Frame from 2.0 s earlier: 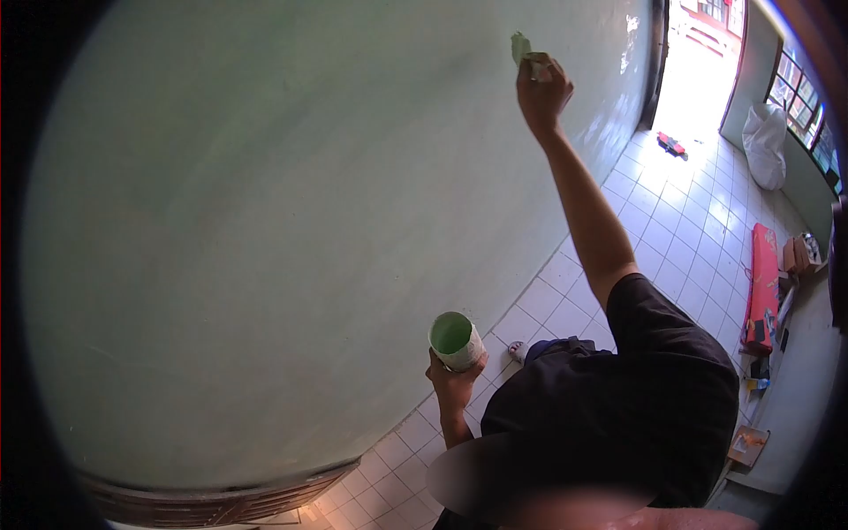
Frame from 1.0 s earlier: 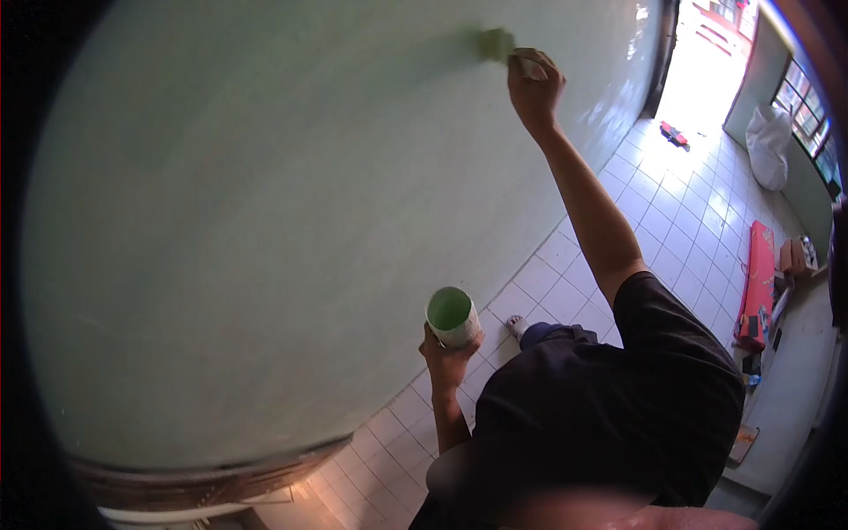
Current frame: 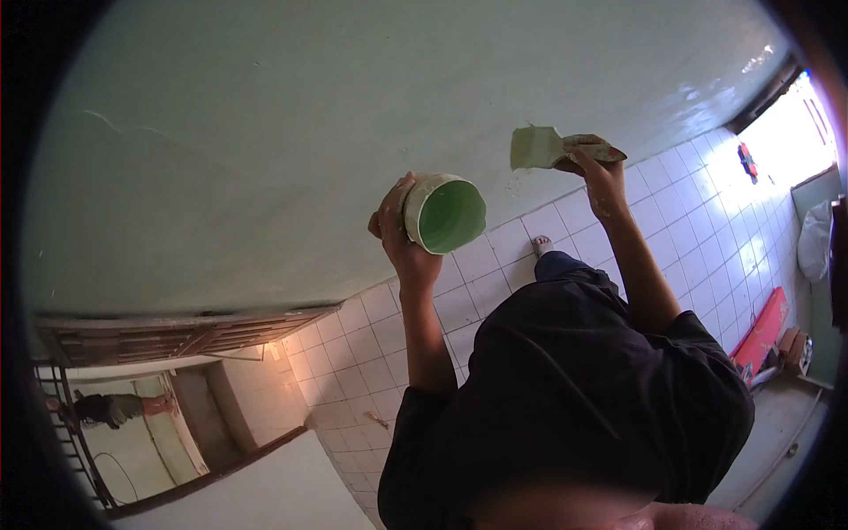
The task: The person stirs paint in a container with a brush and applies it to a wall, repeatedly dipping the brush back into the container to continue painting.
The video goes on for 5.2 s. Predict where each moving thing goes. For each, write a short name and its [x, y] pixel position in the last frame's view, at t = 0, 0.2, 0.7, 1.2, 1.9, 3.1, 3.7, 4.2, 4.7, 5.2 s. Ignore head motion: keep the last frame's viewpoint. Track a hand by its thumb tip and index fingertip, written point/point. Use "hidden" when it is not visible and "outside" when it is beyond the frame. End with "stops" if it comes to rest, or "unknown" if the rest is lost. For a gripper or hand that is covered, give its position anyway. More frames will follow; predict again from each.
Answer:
cut plastic paint container: [441, 213] [435, 206] [452, 157] [519, 94] [552, 71] [569, 84] [577, 60] [544, 12] [543, 10] [604, 55]
paintbrush: [559, 148] [560, 158] [566, 167] [614, 142] [618, 127] [629, 128] [640, 119] [658, 107] [741, 100] [702, 85]
left hand: [447, 208]/[409, 182] [438, 201]/[399, 174] [437, 148]/[420, 119] [499, 86]/[531, 60] [534, 66]/[570, 50] [553, 85]/[590, 73] [559, 56]/[592, 26] [535, 14]/outside [539, 21]/outside [600, 79]/[616, 13]
right hand: [571, 147]/[567, 140] [575, 155]/[568, 147] [586, 155]/[577, 150] [634, 127]/[619, 129] [636, 115]/[619, 114] [642, 116]/[628, 116] [658, 105]/[645, 107] [677, 99]/[663, 92] [741, 121]/[762, 111] [706, 114]/[715, 97]

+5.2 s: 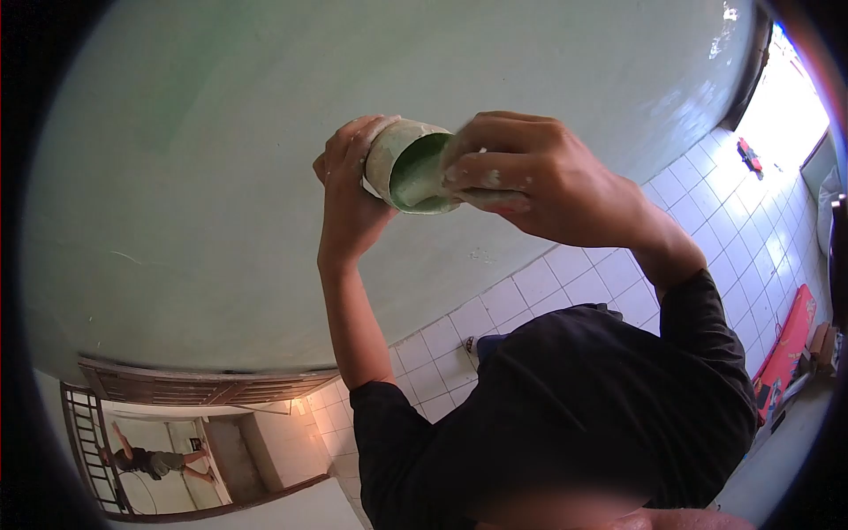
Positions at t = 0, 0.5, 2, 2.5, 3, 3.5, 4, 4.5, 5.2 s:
cut plastic paint container: [404, 164] [416, 169] [406, 187] [409, 179] [437, 215] [444, 240] [439, 237] [393, 275] [355, 290]
paintbrush: [437, 178] [426, 170] [416, 192] [418, 198] [488, 159] [489, 187] [471, 187] [382, 225] [344, 188]
left hand: [420, 183]/[396, 119] [430, 186]/[403, 122] [427, 192]/[382, 148] [428, 204]/[371, 165] [462, 242]/[414, 206] [468, 260]/[418, 230] [465, 261]/[420, 230] [411, 305]/[380, 273] [377, 307]/[350, 287]
right hand: [467, 203]/[452, 186] [454, 182]/[445, 154] [445, 202]/[435, 186] [457, 185]/[449, 175] [539, 114]/[533, 119] [510, 166]/[498, 164] [478, 204]/[479, 180] [381, 233]/[394, 228] [342, 194]/[346, 184]

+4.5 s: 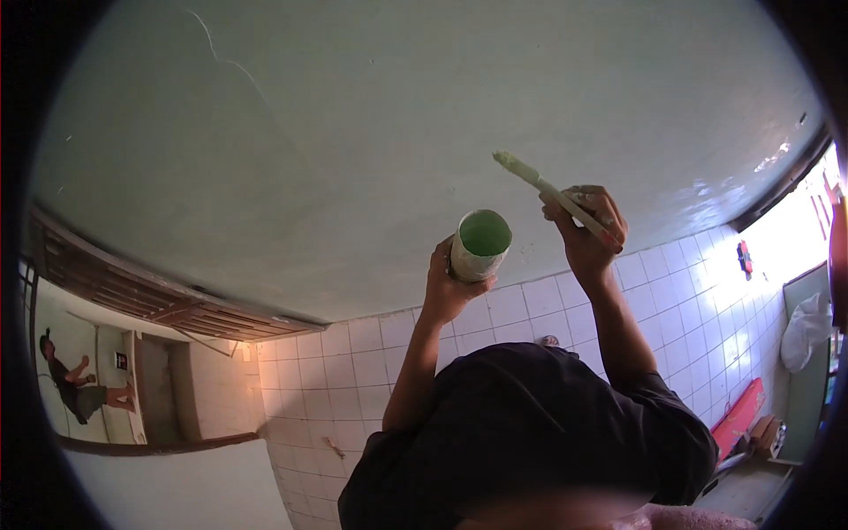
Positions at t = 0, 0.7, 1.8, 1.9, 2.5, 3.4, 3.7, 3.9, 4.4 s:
cut plastic paint container: [481, 245] [432, 247] [434, 262] [435, 255] [435, 257] [448, 264] [443, 263] [443, 263] [452, 260]
paintbrush: [553, 193] [505, 139] [415, 153] [427, 133] [424, 130] [458, 104] [516, 101] [535, 102] [596, 106]
left hand: [493, 280]/[463, 238] [456, 272]/[425, 241] [461, 278]/[429, 246] [460, 279]/[429, 246] [457, 282]/[430, 249] [464, 292]/[444, 256] [464, 289]/[439, 256] [464, 289]/[439, 256] [469, 288]/[448, 252]
right hand: [547, 200]/[565, 201] [499, 144]/[510, 137] [414, 171]/[419, 157] [427, 149]/[436, 140] [427, 132]/[437, 135] [459, 121]/[465, 108] [620, 100]/[620, 98] [550, 111]/[551, 105] [591, 96]/[589, 94]

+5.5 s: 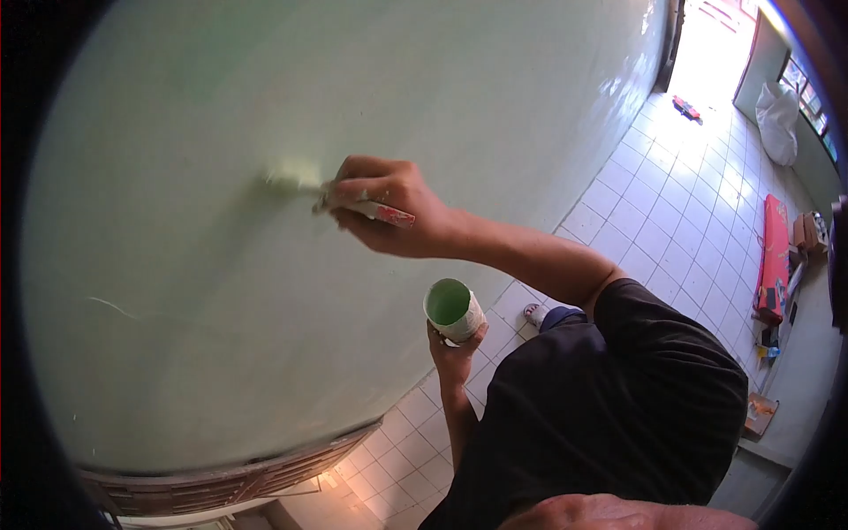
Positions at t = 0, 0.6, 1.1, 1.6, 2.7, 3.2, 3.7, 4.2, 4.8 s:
cut plastic paint container: [453, 310] [459, 310] [461, 308] [461, 308] [437, 355] [469, 425] [542, 446] [619, 435] [652, 397]
paintbrush: [334, 193] [443, 63] [448, 79] [308, 221] [420, 181] [429, 401] [534, 444] [641, 434] [678, 389]
left hand: [484, 327]/[447, 306] [488, 327]/[451, 305] [489, 327]/[455, 302] [488, 328]/[455, 303] [471, 350]/[427, 372] [492, 393]/[470, 438] [548, 418]/[537, 467] [632, 410]/[605, 454] [659, 367]/[640, 417]
right hand: [346, 198]/[339, 193] [445, 83]/[444, 87] [451, 85]/[450, 81] [331, 221]/[317, 222] [427, 191]/[425, 189] [443, 390]/[443, 384] [556, 420]/[533, 444] [651, 415]/[650, 431] [690, 352]/[693, 378]

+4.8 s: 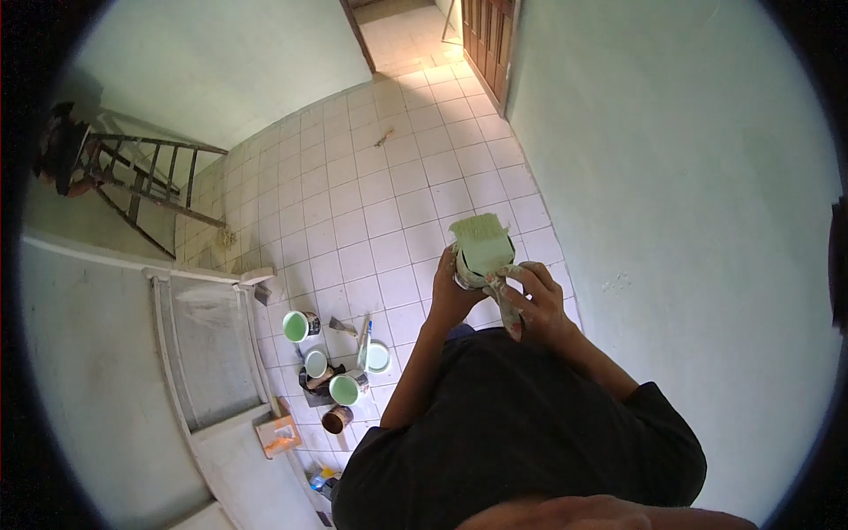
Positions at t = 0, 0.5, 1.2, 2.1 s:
cut plastic paint container: [478, 265] [481, 339] [427, 470] [378, 507]
paintbrush: [493, 269] [502, 345] [439, 484] [379, 519]
left hand: [498, 287]/[470, 245] [506, 349]/[466, 331] [449, 473]/[409, 469] [395, 510]/[367, 507]
right hand: [506, 306]/[498, 283] [529, 375]/[519, 363] [453, 490]/[450, 470] [376, 523]/[368, 504]

